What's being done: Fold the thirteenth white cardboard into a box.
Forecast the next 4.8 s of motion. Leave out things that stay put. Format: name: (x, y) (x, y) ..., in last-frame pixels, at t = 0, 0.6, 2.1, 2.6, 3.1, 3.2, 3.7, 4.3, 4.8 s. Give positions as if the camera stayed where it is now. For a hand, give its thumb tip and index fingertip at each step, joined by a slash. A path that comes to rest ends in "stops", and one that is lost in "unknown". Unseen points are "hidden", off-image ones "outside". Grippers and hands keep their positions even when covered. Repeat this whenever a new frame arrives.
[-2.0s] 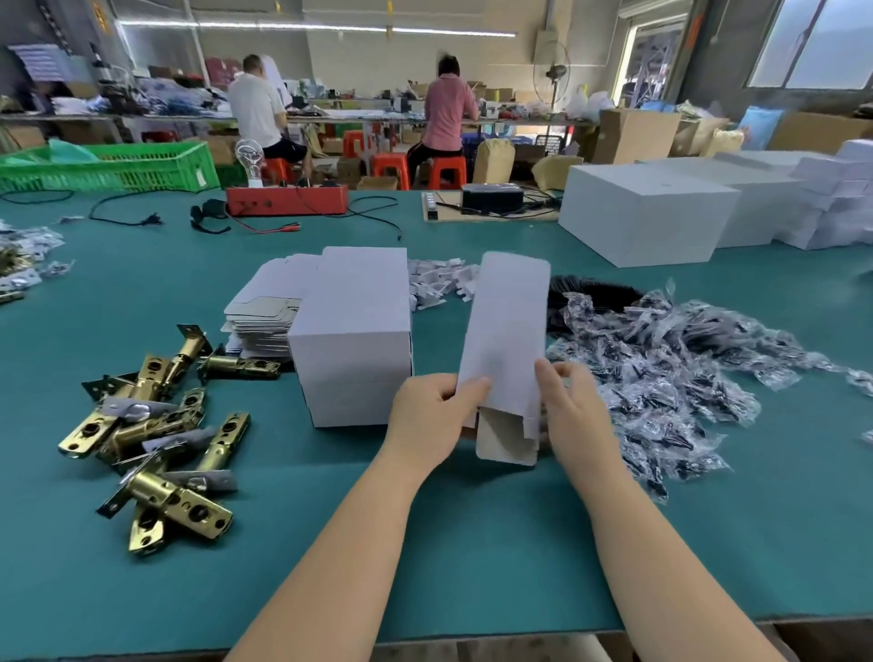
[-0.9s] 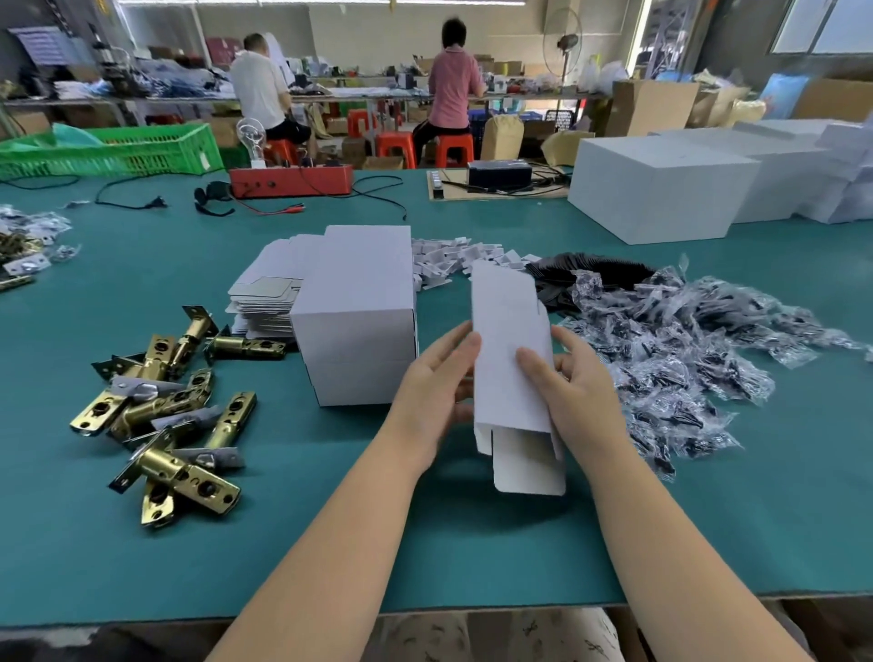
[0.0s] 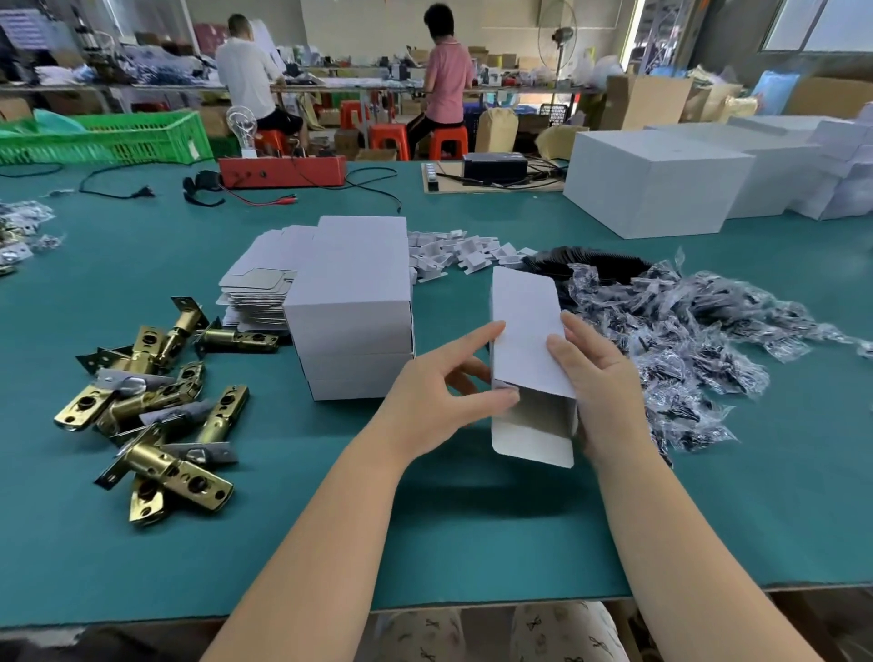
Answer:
white cardboard box: (529, 352) (514, 329) (489, 311) (447, 296) (458, 311) (459, 316) (477, 296) (480, 331) (488, 334)
closed white box: (349, 289) (349, 289) (349, 289) (349, 289) (349, 289) (349, 289) (327, 292) stops
left hand: (516, 392)/(509, 317) (493, 355)/(491, 299) (475, 327)/(465, 302) (518, 360)/(513, 336) (453, 307)/(502, 330) (453, 307)/(511, 332) (473, 311)/(436, 287) (462, 320)/(469, 310) (482, 325)/(478, 308)
right hand: (548, 339)/(555, 314) (523, 381)/(521, 319) (488, 371)/(505, 319) (535, 344)/(527, 306) (531, 339)/(513, 318) (532, 341)/(516, 317) (550, 340)/(535, 330) (567, 319)/(556, 290) (579, 317)/(558, 297)

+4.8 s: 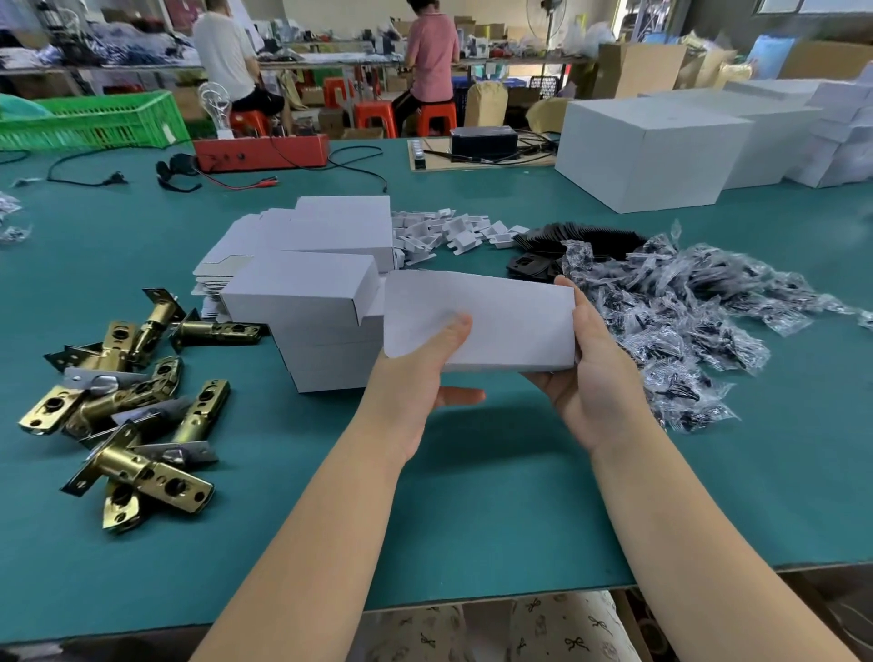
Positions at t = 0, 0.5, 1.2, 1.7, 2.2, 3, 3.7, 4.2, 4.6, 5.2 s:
white cardboard box: (477, 319) (492, 313) (515, 301) (489, 314) (478, 305) (482, 305) (510, 345) (499, 334) (508, 364) (497, 361)
closed white box: (300, 287) (300, 287) (335, 276) stops
left hand: (470, 310)/(466, 292) (490, 319)/(486, 344) (333, 286)/(264, 255) (494, 368)/(431, 271) (458, 342)/(430, 345) (470, 346)/(478, 328) (507, 375)/(478, 302) (491, 354)/(460, 303) (495, 353)/(470, 305) (472, 354)/(457, 313)
right hand: (573, 297)/(551, 277) (550, 318)/(533, 307) (563, 314)/(550, 307) (545, 314)/(521, 312) (562, 304)/(536, 299) (558, 298)/(504, 310) (516, 371)/(513, 384) (543, 311)/(522, 371) (562, 313)/(521, 303) (548, 335)/(521, 294)

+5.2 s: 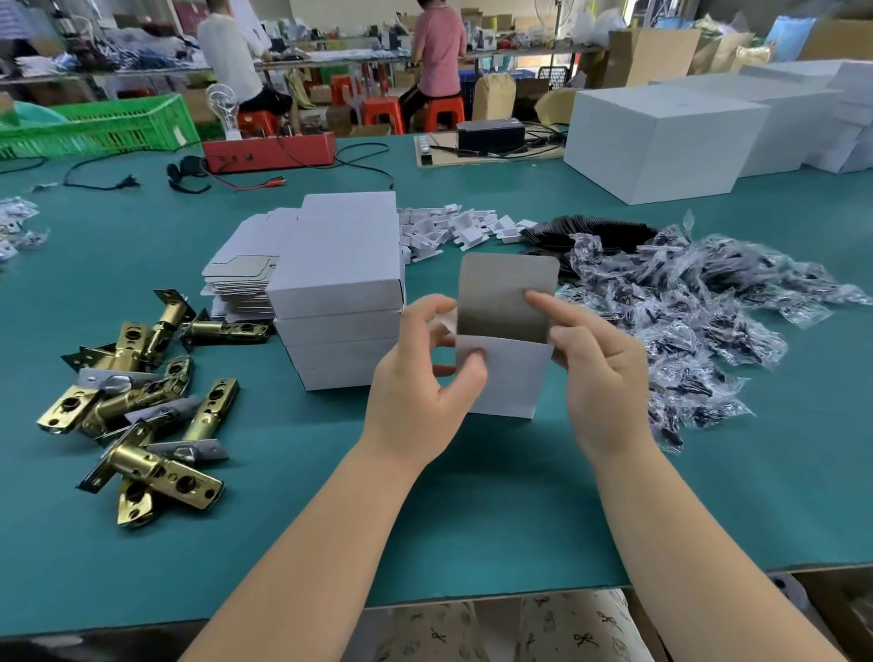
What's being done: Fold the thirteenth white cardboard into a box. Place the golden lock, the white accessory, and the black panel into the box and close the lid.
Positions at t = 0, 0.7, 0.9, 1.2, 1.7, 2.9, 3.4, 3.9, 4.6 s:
white cardboard box: (502, 358) (500, 375) (500, 374) (498, 371) (497, 374) (496, 371) (495, 371) (491, 372) (475, 374)
golden lock latch: (226, 332) (226, 332) (226, 332) (226, 332) (226, 332) hidden hidden (249, 308) (455, 274)
left hand: (477, 351)/(461, 310) (451, 330)/(455, 323) (443, 328)/(461, 273) (495, 354)/(484, 314) (426, 315)/(433, 303) (224, 324)/(255, 301) (239, 337)/(263, 322) (218, 266)/(216, 251) (423, 218)/(423, 208)
right hand: (554, 331)/(526, 290) (548, 342)/(535, 280) (551, 329)/(538, 278) (550, 312)/(514, 291) (508, 328)/(510, 316) (522, 326)/(522, 319) (522, 326)/(521, 318) (510, 333)/(518, 319) (473, 356)/(510, 294)

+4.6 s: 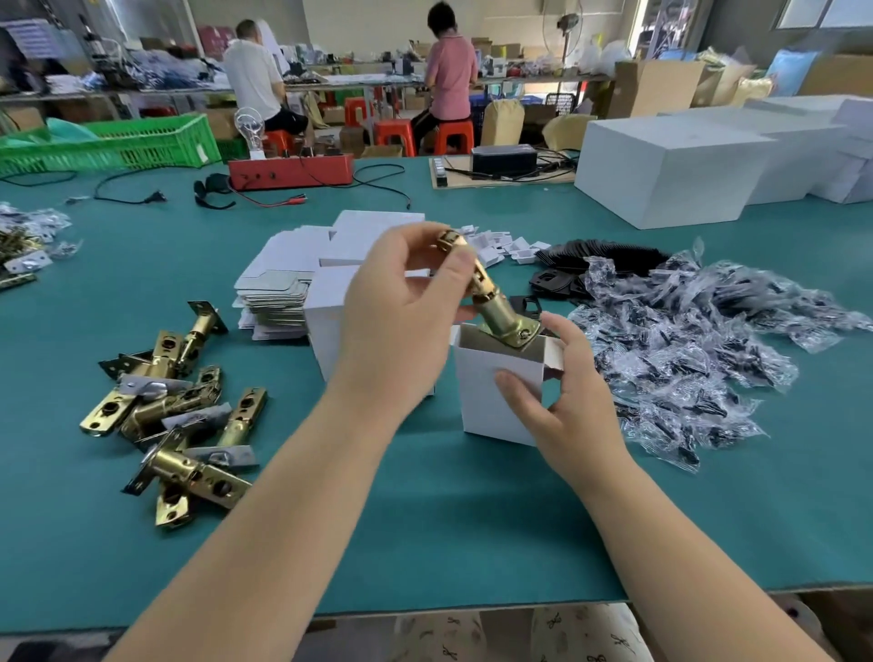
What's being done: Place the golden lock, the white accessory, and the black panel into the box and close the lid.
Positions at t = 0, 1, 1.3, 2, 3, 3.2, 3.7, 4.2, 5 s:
white cardboard box: (499, 389) (520, 374) (494, 339) (495, 339) (503, 352) (502, 351) (500, 355) stops
small white accessory: hidden hidden hidden (462, 248) (506, 309) hidden hidden hidden hidden
black panel: hidden hidden hidden hidden hidden hidden hidden (574, 304) (533, 374)
left hand: (459, 245)/(459, 236) (504, 352)/(490, 348) (478, 336)/(469, 332) (490, 344)/(481, 347) (491, 342)/(486, 335) (492, 342)/(486, 331) (473, 339)/(476, 339) stops
right hand: (498, 373)/(532, 315) (551, 274)/(520, 298) (469, 293)/(460, 273) (471, 249)/(471, 248) (509, 294)/(530, 294) (498, 306)/(543, 321) (528, 337)/(538, 348) (583, 300)/(579, 297) (513, 370)/(531, 378)

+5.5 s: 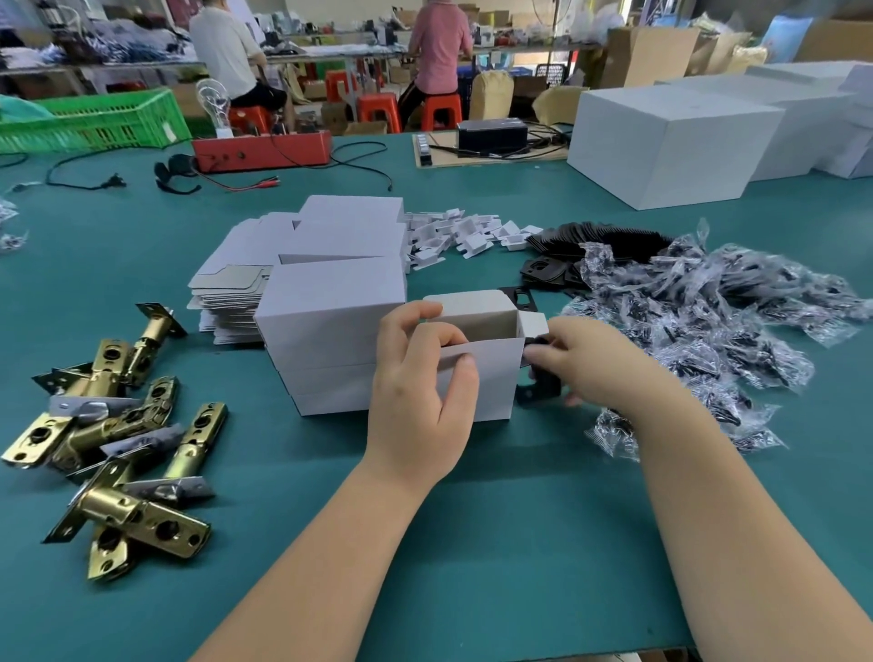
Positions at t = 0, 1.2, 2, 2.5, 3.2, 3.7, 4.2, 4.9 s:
white cardboard box: (487, 369) (494, 410) (499, 426) (498, 430) (497, 434) (490, 431) (507, 394) (516, 399)
black panel: (540, 377) (487, 332) hidden hidden hidden hidden hidden hidden
small clear bag of screws: hidden hidden (579, 354) (572, 356) (489, 355) hidden hidden hidden
left hand: (456, 348)/(457, 347) (452, 338)/(455, 343) (453, 347)/(457, 369) (450, 356)/(455, 378) (444, 362)/(457, 381) (439, 370)/(449, 354) (445, 371)/(442, 291) (481, 381)/(525, 352)
right hand: (521, 350)/(530, 359) (464, 312)/(454, 323) (581, 364)/(571, 366) (599, 353)/(584, 357) (495, 351)/(491, 346) (570, 341)/(547, 343) (536, 325)/(542, 301) (562, 370)/(538, 378)

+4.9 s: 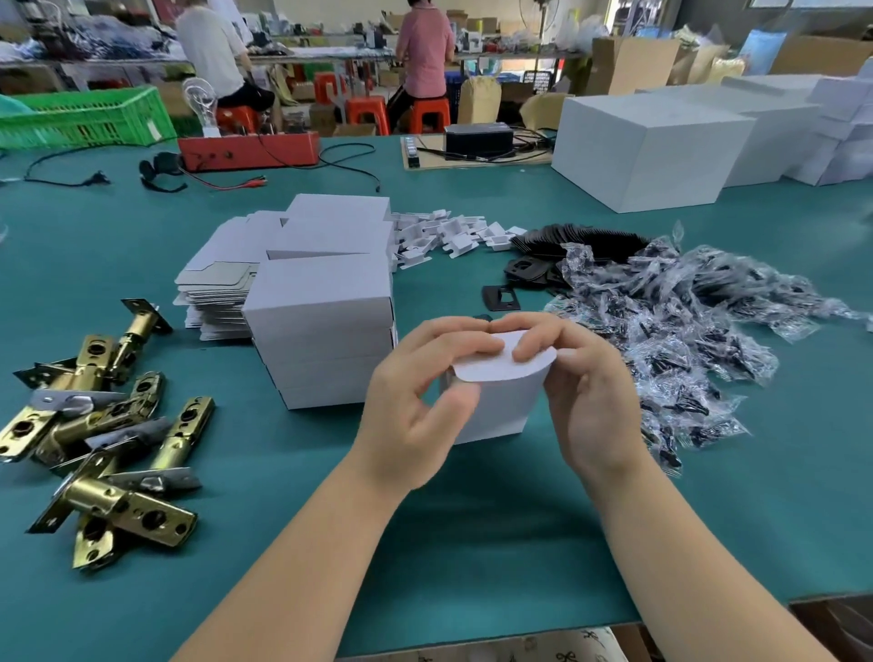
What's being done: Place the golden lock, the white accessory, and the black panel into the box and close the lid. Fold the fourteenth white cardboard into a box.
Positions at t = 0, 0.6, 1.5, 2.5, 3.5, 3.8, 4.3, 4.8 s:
white cardboard box: (496, 388) (484, 431) (467, 472) (288, 470) (259, 449) (286, 427) (287, 407) (287, 407)
flat white cardboard blank: (229, 247) (229, 247) (229, 247) (229, 247) (229, 247) (229, 247) (254, 241) (234, 227)
left hand: (463, 371)/(505, 343) (466, 328)/(484, 321) (457, 367)/(464, 325) (233, 338)/(315, 339) (255, 319)/(322, 309) (267, 312)/(332, 305) (219, 244)/(197, 232) (200, 255)/(193, 257)
right hand: (539, 360)/(517, 367) (494, 331)/(489, 324) (442, 454)/(509, 300) (412, 362)/(413, 346) (393, 343)/(391, 331) (404, 333)/(393, 322) (442, 342)/(435, 322) (438, 338)/(432, 324)

